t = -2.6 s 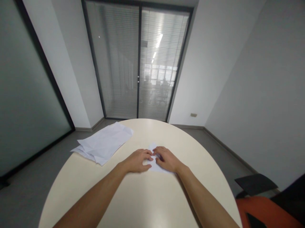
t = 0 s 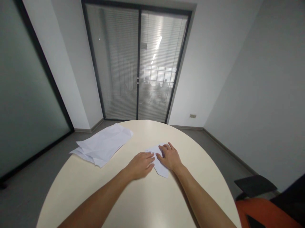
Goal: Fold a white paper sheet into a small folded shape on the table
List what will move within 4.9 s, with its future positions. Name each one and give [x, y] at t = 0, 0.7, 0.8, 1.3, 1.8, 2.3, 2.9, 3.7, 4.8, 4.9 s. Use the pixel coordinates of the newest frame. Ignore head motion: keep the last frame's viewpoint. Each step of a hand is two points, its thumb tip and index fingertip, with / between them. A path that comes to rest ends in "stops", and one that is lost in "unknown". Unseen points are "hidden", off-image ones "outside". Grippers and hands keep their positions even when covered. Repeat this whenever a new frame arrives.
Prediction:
folded white paper sheet: [156, 160] [151, 158] [151, 159] [156, 165] [157, 166] [152, 158] [150, 163] [153, 158] stops
left hand: [153, 164]/[155, 159] [145, 156]/[148, 155] [147, 157]/[149, 155] [147, 165]/[158, 163] [152, 167]/[157, 163] [147, 160]/[150, 156] [145, 160]/[148, 152] [150, 167]/[151, 158] [146, 153]/[146, 155] [145, 153]/[146, 154]
right hand: [158, 154]/[159, 147] [157, 153]/[156, 152] [157, 155]/[154, 154] [159, 153]/[154, 151] [159, 156]/[152, 155] [159, 154]/[155, 154] [156, 158]/[151, 155] [157, 155]/[154, 152] [159, 156]/[157, 156] [161, 154]/[159, 154]

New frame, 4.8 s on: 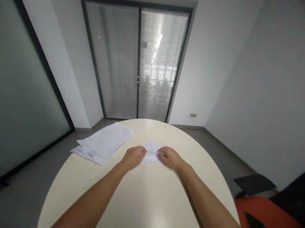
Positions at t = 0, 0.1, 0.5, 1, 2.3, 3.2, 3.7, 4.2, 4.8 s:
left hand: [146, 151]/[146, 153] [145, 151]/[146, 152] [143, 152]/[146, 150] [144, 155]/[149, 156] [145, 152]/[147, 151] [146, 153]/[145, 148] [149, 154]/[150, 150] [148, 161]/[150, 153] [153, 168]/[154, 159]
right hand: [159, 154]/[157, 154] [161, 153]/[159, 153] [164, 151]/[160, 149] [161, 152]/[157, 150] [153, 157]/[153, 148] [156, 156]/[158, 147] [155, 155]/[157, 151] [157, 158]/[151, 156] [160, 154]/[158, 146]

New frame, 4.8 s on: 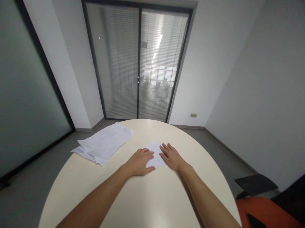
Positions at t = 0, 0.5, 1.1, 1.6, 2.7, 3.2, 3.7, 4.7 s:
folded white paper sheet: [156, 156] [154, 152] [152, 148] [155, 146] [156, 153] [153, 160] [157, 161] [158, 162]
left hand: [154, 168]/[155, 159] [152, 160]/[152, 157] [146, 153]/[146, 155] [143, 148]/[143, 149] [144, 154]/[147, 147] [147, 158]/[152, 157] [150, 162]/[155, 161] [151, 162]/[156, 161]
right hand: [161, 154]/[159, 147] [162, 153]/[159, 147] [162, 152]/[160, 151] [166, 146]/[164, 144] [169, 149]/[167, 143] [155, 155]/[151, 149] [159, 154]/[155, 148] [159, 157]/[155, 148]

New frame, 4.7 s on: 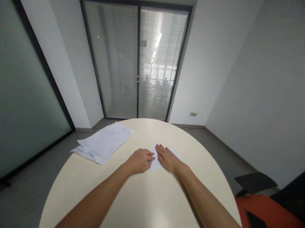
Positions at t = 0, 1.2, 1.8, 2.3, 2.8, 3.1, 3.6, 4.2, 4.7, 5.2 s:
folded white paper sheet: [158, 161] [157, 159] [150, 151] [149, 147] [148, 147] [148, 146] [148, 146] [148, 146] [148, 146] [153, 148]
left hand: [150, 161]/[156, 160] [149, 157]/[153, 154] [144, 152]/[148, 151] [147, 153]/[145, 150] [147, 154]/[150, 153] [147, 154]/[150, 154] [147, 154]/[149, 154] [149, 156]/[153, 157] [149, 157]/[153, 157] [149, 156]/[150, 157]
right hand: [158, 156]/[154, 147] [163, 151]/[163, 144] [156, 159]/[152, 153] [155, 159]/[152, 158] [153, 160]/[152, 156] [154, 158]/[152, 156] [154, 157]/[152, 155] [155, 154]/[152, 151] [157, 155]/[152, 152] [158, 157]/[153, 155]

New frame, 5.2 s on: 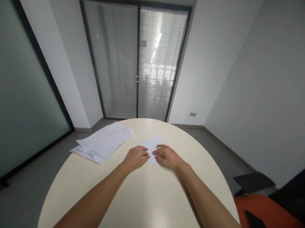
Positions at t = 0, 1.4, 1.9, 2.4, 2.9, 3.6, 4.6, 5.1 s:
folded white paper sheet: [152, 148] [156, 158] [156, 158] [156, 158] [156, 158] [155, 156] [153, 149] [152, 149]
left hand: [149, 156]/[149, 157] [148, 162]/[152, 154] [149, 162]/[152, 154] [149, 162]/[152, 154] [149, 162]/[152, 154] [148, 159]/[150, 152] [149, 157]/[145, 155] [149, 156]/[145, 154]
right hand: [157, 157]/[152, 155] [168, 148]/[168, 146] [168, 149]/[166, 145] [168, 149]/[165, 146] [168, 150]/[164, 143] [164, 150]/[163, 150] [157, 156]/[161, 144] [158, 156]/[159, 145]

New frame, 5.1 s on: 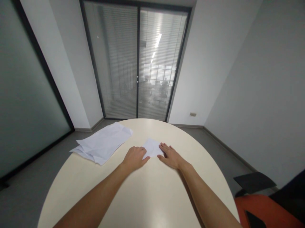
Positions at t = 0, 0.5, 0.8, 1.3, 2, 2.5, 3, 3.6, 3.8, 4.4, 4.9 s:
left hand: [149, 157]/[145, 155] [147, 156]/[145, 154] [147, 156]/[146, 154] [147, 156]/[146, 152] [140, 149]/[141, 147] [139, 149]/[141, 145] [143, 153]/[148, 152] [146, 154]/[148, 153] [147, 154]/[149, 153] [146, 154]/[149, 152] [145, 152]/[146, 149]
right hand: [158, 156]/[159, 145] [161, 155]/[159, 148] [162, 155]/[159, 149] [166, 152]/[161, 147] [168, 148]/[166, 146] [167, 148]/[167, 143] [164, 149]/[161, 144] [159, 152]/[163, 145] [159, 152]/[161, 144] [160, 153]/[161, 145] [162, 153]/[161, 153]

